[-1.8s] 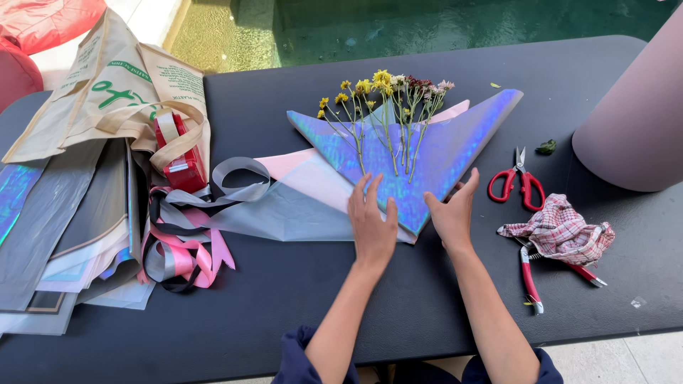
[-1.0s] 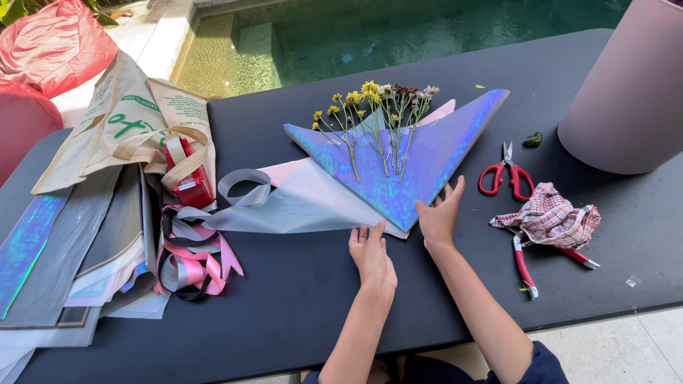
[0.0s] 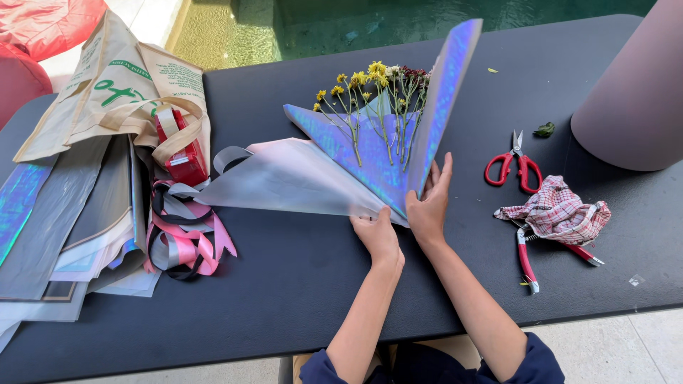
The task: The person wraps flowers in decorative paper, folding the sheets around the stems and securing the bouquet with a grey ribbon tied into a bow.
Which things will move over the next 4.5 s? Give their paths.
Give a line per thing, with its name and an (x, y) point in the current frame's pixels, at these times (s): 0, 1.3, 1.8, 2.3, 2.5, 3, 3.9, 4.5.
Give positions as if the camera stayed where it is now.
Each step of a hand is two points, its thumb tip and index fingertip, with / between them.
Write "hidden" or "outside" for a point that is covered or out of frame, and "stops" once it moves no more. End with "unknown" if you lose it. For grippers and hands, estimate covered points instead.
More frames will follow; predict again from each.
flower bouquet in iridescent and pink wrapping paper: (382, 151) (356, 152) (352, 154) (351, 146) (352, 145) (354, 141) (382, 139) (397, 133)
left hand: (388, 204)/(354, 195) (385, 207)/(359, 196) (372, 202)/(359, 195) (372, 199)/(359, 190) (375, 200)/(358, 189) (375, 195)/(353, 189) (364, 191)/(360, 180) (383, 177)/(381, 173)
right hand: (411, 199)/(450, 154) (378, 194)/(378, 160) (372, 191)/(365, 175) (372, 193)/(365, 180) (373, 193)/(364, 179) (395, 178)/(392, 159) (420, 183)/(423, 166) (417, 187)/(422, 170)

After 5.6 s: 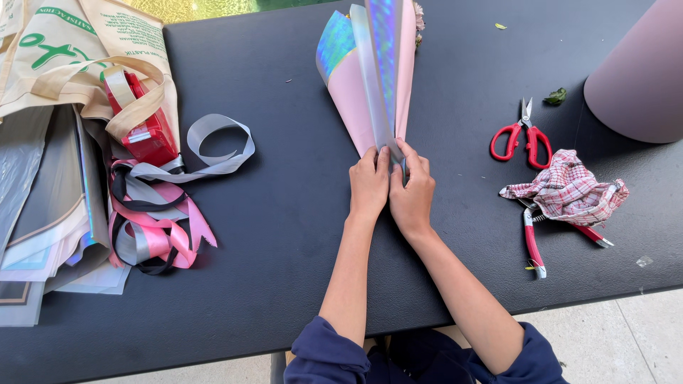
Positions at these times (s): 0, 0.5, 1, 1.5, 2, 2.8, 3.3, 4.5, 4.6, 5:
flower bouquet in iridescent and pink wrapping paper: (379, 87) (375, 89) (375, 94) (376, 97) (380, 98) (372, 99) (367, 101) (365, 105) (365, 105) (356, 105)
left hand: (387, 148)/(388, 157) (376, 154)/(372, 140) (391, 174)/(368, 143) (395, 199)/(383, 145) (400, 210)/(384, 141) (402, 214)/(377, 146) (402, 217)/(369, 143) (404, 223)/(368, 149) (403, 224)/(369, 148) (403, 219)/(363, 147)
right hand: (398, 168)/(398, 142) (377, 152)/(392, 145) (390, 157)/(396, 140) (398, 202)/(398, 150) (396, 191)/(403, 150) (397, 156)/(393, 147) (401, 162)/(409, 137) (388, 181)/(386, 155) (388, 180)/(388, 154) (384, 180)/(383, 150)

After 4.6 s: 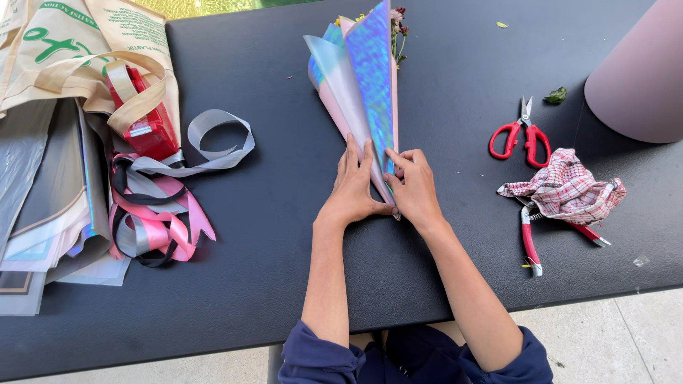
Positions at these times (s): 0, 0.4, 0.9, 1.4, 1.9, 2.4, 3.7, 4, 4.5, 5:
flower bouquet in iridescent and pink wrapping paper: (365, 101) (356, 100) (302, 94) (343, 96) (347, 86) (333, 93) (338, 105) (334, 106) (328, 105) (304, 98)
left hand: (400, 219)/(368, 144) (401, 215)/(362, 142) (362, 206)/(317, 139) (372, 220)/(350, 140) (379, 216)/(357, 136) (371, 220)/(346, 143) (379, 221)/(349, 149) (379, 218)/(347, 149) (360, 185)/(341, 148) (344, 171)/(320, 138)
right hand: (387, 176)/(387, 151) (383, 175)/(382, 146) (342, 170)/(337, 141) (364, 176)/(369, 146) (366, 176)/(371, 142) (358, 177)/(363, 144) (367, 182)/(374, 146) (365, 184)/(368, 150) (361, 176)/(362, 149) (344, 163)/(344, 136)

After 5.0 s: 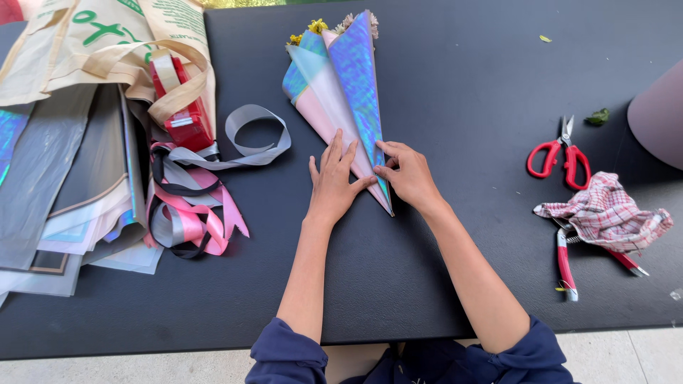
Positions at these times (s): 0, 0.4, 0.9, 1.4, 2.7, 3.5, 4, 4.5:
flower bouquet in iridescent and pink wrapping paper: (344, 102) (310, 89) (276, 74) (260, 64) (263, 68) (264, 68) (262, 64) (278, 70)
left hand: (379, 179)/(356, 143) (341, 163)/(323, 128) (309, 140)/(305, 115) (298, 136)/(286, 111) (303, 138)/(290, 107) (302, 136)/(289, 106) (303, 135)/(289, 103) (319, 143)/(309, 114)
right hand: (377, 170)/(378, 143) (343, 154)/(344, 127) (312, 137)/(310, 110) (293, 114)/(290, 101) (188, 141)/(191, 145) (192, 141)/(194, 143) (195, 145)/(195, 146) (316, 127)/(312, 82)

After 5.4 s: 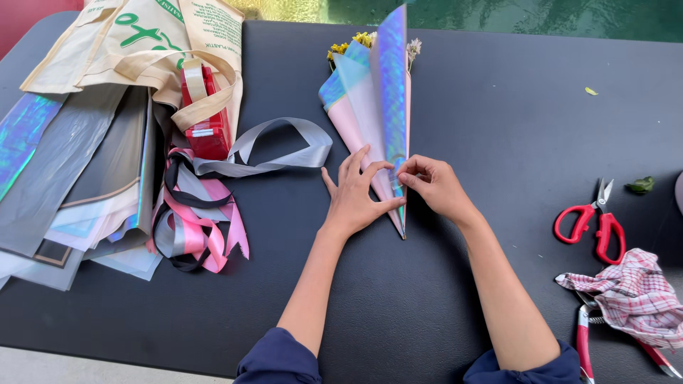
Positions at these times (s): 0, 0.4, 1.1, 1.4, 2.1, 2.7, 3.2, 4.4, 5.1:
flower bouquet in iridescent and pink wrapping paper: (376, 117) (373, 120) (374, 119) (372, 119) (372, 118) (406, 133) (442, 169) (437, 171) (434, 175)
red-handled scissors: (593, 221) (593, 221) (593, 221) (593, 221) (593, 221) (593, 221) (593, 221) (498, 171) (447, 137)
left hand: (407, 201)/(393, 168) (407, 204)/(393, 169) (406, 205)/(389, 169) (405, 204)/(386, 167) (405, 204)/(385, 158) (432, 234)/(417, 176) (461, 277)/(459, 220) (461, 273)/(451, 219) (453, 244)/(446, 212)
right hand: (399, 175)/(398, 175) (404, 170)/(400, 174) (393, 177)/(393, 177) (392, 179)/(392, 177) (383, 183)/(395, 161) (419, 189)/(436, 167) (527, 214)/(541, 200) (485, 202)/(519, 172) (477, 175)/(454, 162)

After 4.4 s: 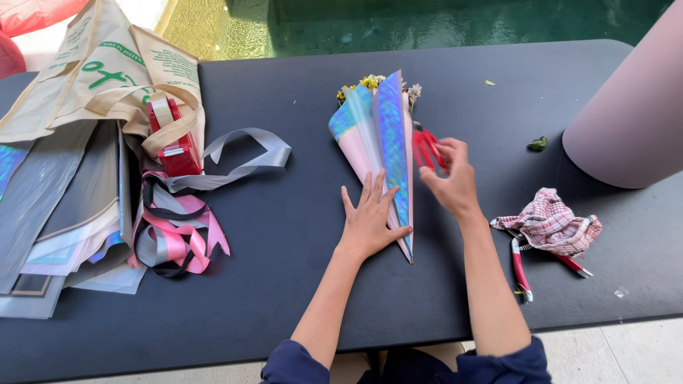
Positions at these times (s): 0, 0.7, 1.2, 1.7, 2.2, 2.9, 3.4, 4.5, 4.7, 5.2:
red-handled scissors: (426, 145) (385, 130) stops
grey satin ribbon: (248, 167) (248, 167) (248, 167) (271, 168) (292, 177) (346, 170) (435, 141) (429, 144) (390, 187) (385, 191)
left hand: (413, 229)/(398, 189) (402, 206)/(393, 184) (355, 184)/(360, 176) (261, 185)/(265, 183) (258, 192)/(264, 170) (340, 176)/(354, 163) (298, 172)/(295, 176) (255, 167)/(255, 159) (387, 190)/(380, 151) (364, 191)/(374, 181)
right hand: (420, 169)/(440, 142) (414, 155)/(393, 147) (378, 167)/(360, 167) (288, 196)/(272, 157) (321, 169)/(328, 182) (361, 178)/(343, 161) (540, 124)/(543, 126) (431, 149)/(443, 137) (385, 195)/(388, 194) (402, 180)/(401, 145)

